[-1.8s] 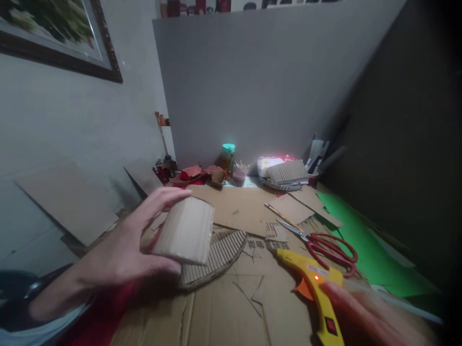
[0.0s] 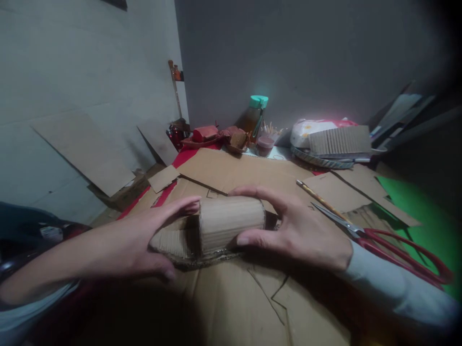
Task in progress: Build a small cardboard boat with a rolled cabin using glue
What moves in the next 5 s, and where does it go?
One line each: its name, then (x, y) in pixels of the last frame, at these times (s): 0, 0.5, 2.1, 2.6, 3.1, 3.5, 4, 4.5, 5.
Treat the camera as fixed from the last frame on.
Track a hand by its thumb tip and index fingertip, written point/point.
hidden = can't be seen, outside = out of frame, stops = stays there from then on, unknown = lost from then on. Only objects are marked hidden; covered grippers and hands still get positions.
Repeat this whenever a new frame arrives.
rolled cardboard cabin: (231, 223) (226, 227) hidden (214, 262) (212, 263) (213, 262) (206, 262) (214, 250) (211, 236)
corrugated cardboard boat hull: (209, 249) (207, 251) (211, 233) (211, 231) (209, 232) (211, 232) (203, 229) (186, 248) (187, 262)
left hand: (180, 271)/(196, 198) (183, 263)/(202, 202) (195, 235)/(214, 235) (192, 235)/(210, 233) (190, 236)/(210, 232) (190, 236)/(211, 233) (192, 236)/(215, 232) (189, 228)/(210, 219) (188, 235)/(202, 203)

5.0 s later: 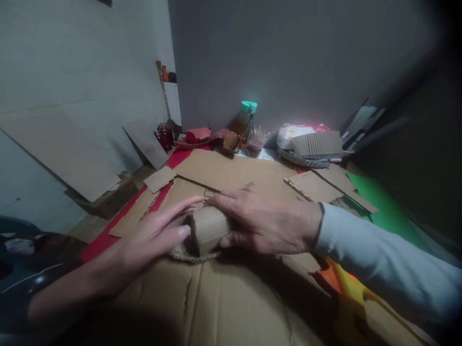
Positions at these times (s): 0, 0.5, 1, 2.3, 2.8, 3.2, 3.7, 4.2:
rolled cardboard cabin: (213, 229) (207, 224) (211, 222) (227, 232) (232, 235) (229, 234) (227, 238) (204, 233)
corrugated cardboard boat hull: (199, 248) (204, 242) (218, 244) (250, 252) (255, 249) (256, 253) (239, 257) (210, 248)
left hand: (194, 227)/(204, 199) (207, 243)/(198, 177) (202, 238)/(204, 180) unknown
right hand: (222, 243)/(211, 215) (215, 240)/(209, 208) (235, 235)/(227, 198) (257, 238)/(245, 233) (256, 237)/(243, 231) (257, 222)/(252, 233) (352, 234)/(326, 233) (274, 263)/(250, 243)

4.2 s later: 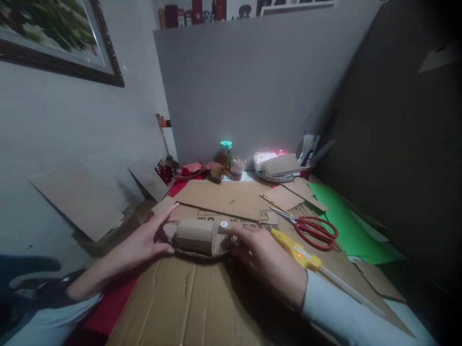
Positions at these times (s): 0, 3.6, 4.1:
rolled cardboard cabin: (196, 235) (204, 307) (216, 278)
corrugated cardboard boat hull: (200, 245) (197, 287) (201, 274)
left hand: (176, 247)/(179, 204) (182, 263)/(221, 248) (174, 258)/(200, 257)
right hand: (240, 249)/(225, 239) (219, 330)/(217, 261) (236, 287)/(237, 231)

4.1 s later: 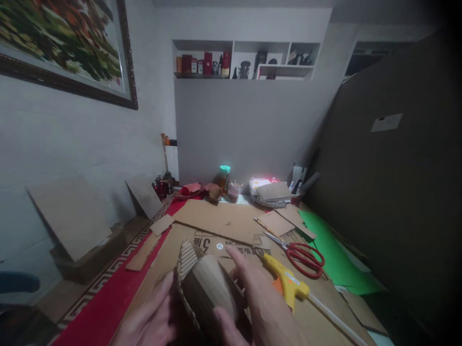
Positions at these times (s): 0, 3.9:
rolled cardboard cabin: (213, 293) (195, 249)
corrugated cardboard boat hull: (201, 288) (200, 260)
left hand: (177, 273)/(200, 273) (186, 217)/(186, 216)
right hand: (229, 304)/(233, 250) (260, 264)/(258, 264)

